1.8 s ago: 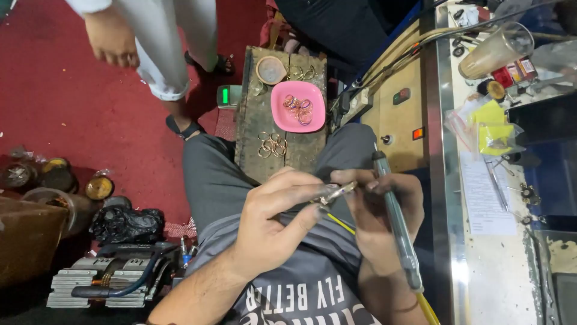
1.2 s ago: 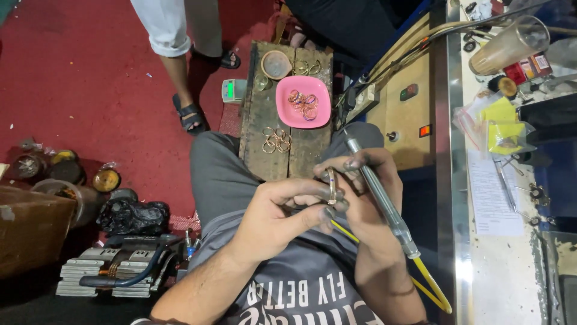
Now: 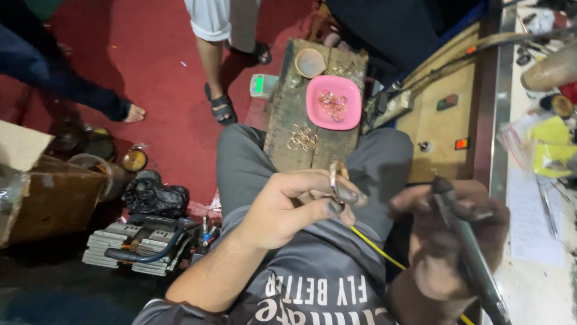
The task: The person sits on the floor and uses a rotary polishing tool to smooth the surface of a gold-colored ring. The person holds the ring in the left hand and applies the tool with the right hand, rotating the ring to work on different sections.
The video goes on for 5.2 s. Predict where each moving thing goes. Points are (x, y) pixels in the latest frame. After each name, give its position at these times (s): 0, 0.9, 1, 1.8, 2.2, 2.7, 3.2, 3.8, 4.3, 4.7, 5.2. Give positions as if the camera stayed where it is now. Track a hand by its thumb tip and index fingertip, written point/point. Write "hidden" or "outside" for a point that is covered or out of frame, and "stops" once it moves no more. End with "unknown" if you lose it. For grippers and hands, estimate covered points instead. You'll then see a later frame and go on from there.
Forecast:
gold-colored ring with blue inlay: (335, 181) (350, 182) (347, 183) (340, 187) (338, 192) (339, 195) (341, 197) stops
gray rotary polishing tool: (469, 248) (461, 257) (457, 252) (437, 258) (433, 260) (423, 255) (423, 257) (418, 254) (421, 257) stops
left hand: (337, 209)/(354, 198) (351, 210)/(353, 194) (352, 207)/(358, 197) (351, 215)/(342, 196) (352, 219)/(342, 199) (353, 219)/(345, 202) (350, 222)/(347, 198) (352, 224)/(344, 200) (349, 221)/(347, 203) (350, 220)/(347, 208) (352, 219)/(350, 210)
right hand: (442, 237)/(465, 206) (437, 247)/(425, 219) (406, 241)/(413, 226) (392, 236)/(393, 228) (378, 243)/(393, 236) (390, 243)/(390, 235) (412, 249)/(391, 242) (399, 240)/(386, 239) (400, 244)/(389, 240) (409, 243)/(391, 241) (411, 243)/(394, 239)

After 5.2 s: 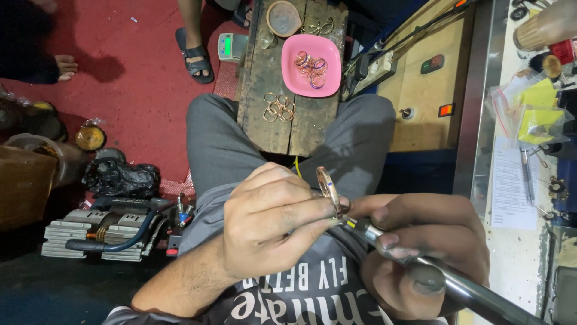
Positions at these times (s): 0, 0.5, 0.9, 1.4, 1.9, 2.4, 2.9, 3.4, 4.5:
gold-colored ring with blue inlay: (328, 191) (332, 194) (336, 191) (336, 192) (326, 193) (319, 198) (315, 198) stops
gray rotary polishing tool: (435, 272) (437, 269) (431, 266) (421, 263) (422, 263) (418, 254) (413, 252) stops
left hand: (340, 214)/(338, 206) (348, 229)/(337, 202) (342, 223)/(336, 205) (337, 224)/(336, 206) (338, 224)/(335, 205) (340, 220)/(330, 207) (336, 219)/(328, 205) (337, 215)/(327, 202) (337, 215)/(328, 200)
right hand: (419, 258)/(393, 241) (431, 260)/(393, 238) (408, 247)/(387, 240) (419, 262)/(393, 247) (409, 250)/(394, 251) (417, 253)/(391, 247) (410, 248)/(389, 241) (396, 241)/(386, 246) (396, 245)/(390, 235)

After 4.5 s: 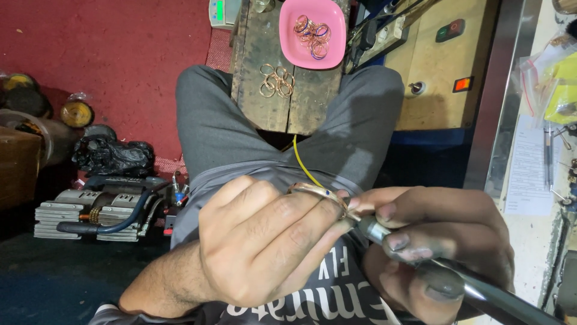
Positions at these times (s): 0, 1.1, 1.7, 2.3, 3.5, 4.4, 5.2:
gold-colored ring with blue inlay: (319, 196) (328, 194) (332, 195) (337, 194) (342, 194) (323, 204) (322, 203)
gray rotary polishing tool: (445, 271) (449, 275) (450, 278) (454, 281) (456, 284) (447, 289) (440, 286)
left hand: (348, 220)/(337, 202) (346, 226)/(341, 208) (351, 229)/(345, 209) (353, 234)/(346, 213) (356, 230)/(350, 209) (354, 222)/(348, 212) (351, 219)/(344, 210)
right hand: (423, 263)/(412, 246) (445, 275)/(411, 255) (431, 271)/(413, 262) (433, 269)/(414, 266) (377, 248)/(414, 264) (381, 262)/(384, 252) (415, 284)/(403, 276)

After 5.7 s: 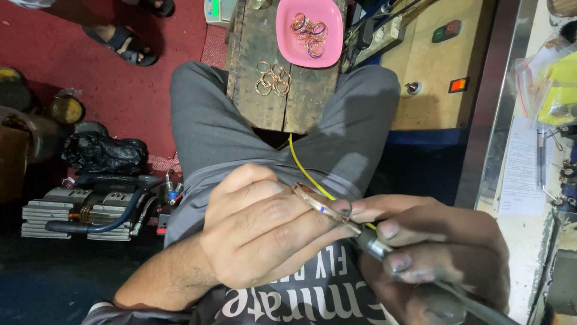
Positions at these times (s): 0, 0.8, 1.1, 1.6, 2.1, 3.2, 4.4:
right hand: (382, 248)/(405, 268) (358, 249)/(398, 262) (356, 247)/(402, 265) (411, 286)/(404, 263) (421, 283)/(405, 259) (437, 274)/(401, 266) (443, 284)/(402, 260)

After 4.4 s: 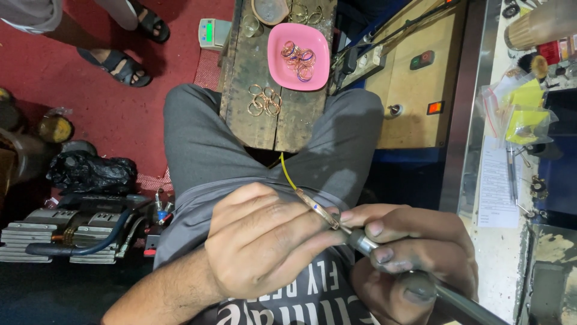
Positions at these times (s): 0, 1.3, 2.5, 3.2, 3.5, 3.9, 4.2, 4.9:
right hand: (427, 278)/(392, 263) (356, 246)/(395, 267) (397, 247)/(375, 246) (407, 260)/(396, 256) (379, 257)/(395, 256) (399, 266)/(392, 254) (426, 269)/(392, 249) (422, 270)/(394, 251)

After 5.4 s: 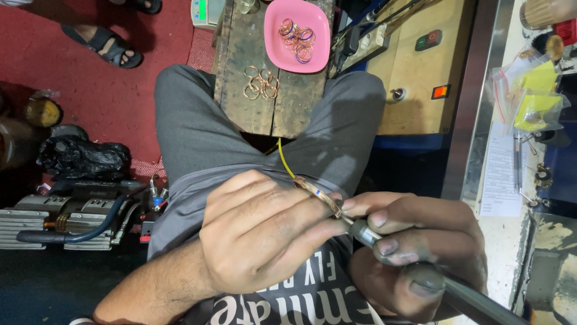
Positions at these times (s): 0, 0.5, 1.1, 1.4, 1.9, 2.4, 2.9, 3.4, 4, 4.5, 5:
gold-colored ring with blue inlay: (318, 195) (318, 195) (325, 191) (325, 191) (331, 192) (318, 195) (325, 173) (311, 159) (309, 170) (308, 159) (310, 156)
gray rotary polishing tool: (428, 274) (426, 275) (433, 276) (431, 276) (434, 276) (430, 277) (473, 277) (452, 256) (396, 238) (415, 237) (416, 232)
left hand: (345, 227)/(334, 206) (343, 223)/(335, 207) (342, 225)/(337, 207) (342, 226)/(337, 206) (343, 228)/(335, 207) (340, 222)/(336, 208) (337, 206)/(328, 186) (318, 196)/(310, 173) (315, 210)/(326, 178) (314, 197)/(319, 170) (313, 202)/(321, 159)
right hand: (440, 268)/(396, 248) (416, 257)/(394, 255) (386, 238)/(401, 253) (438, 271)/(399, 255) (444, 277)/(399, 252) (432, 271)/(396, 254) (476, 275)/(432, 243) (427, 239)/(441, 216) (335, 194)/(371, 195) (357, 189)/(397, 186) (360, 182)/(397, 181)

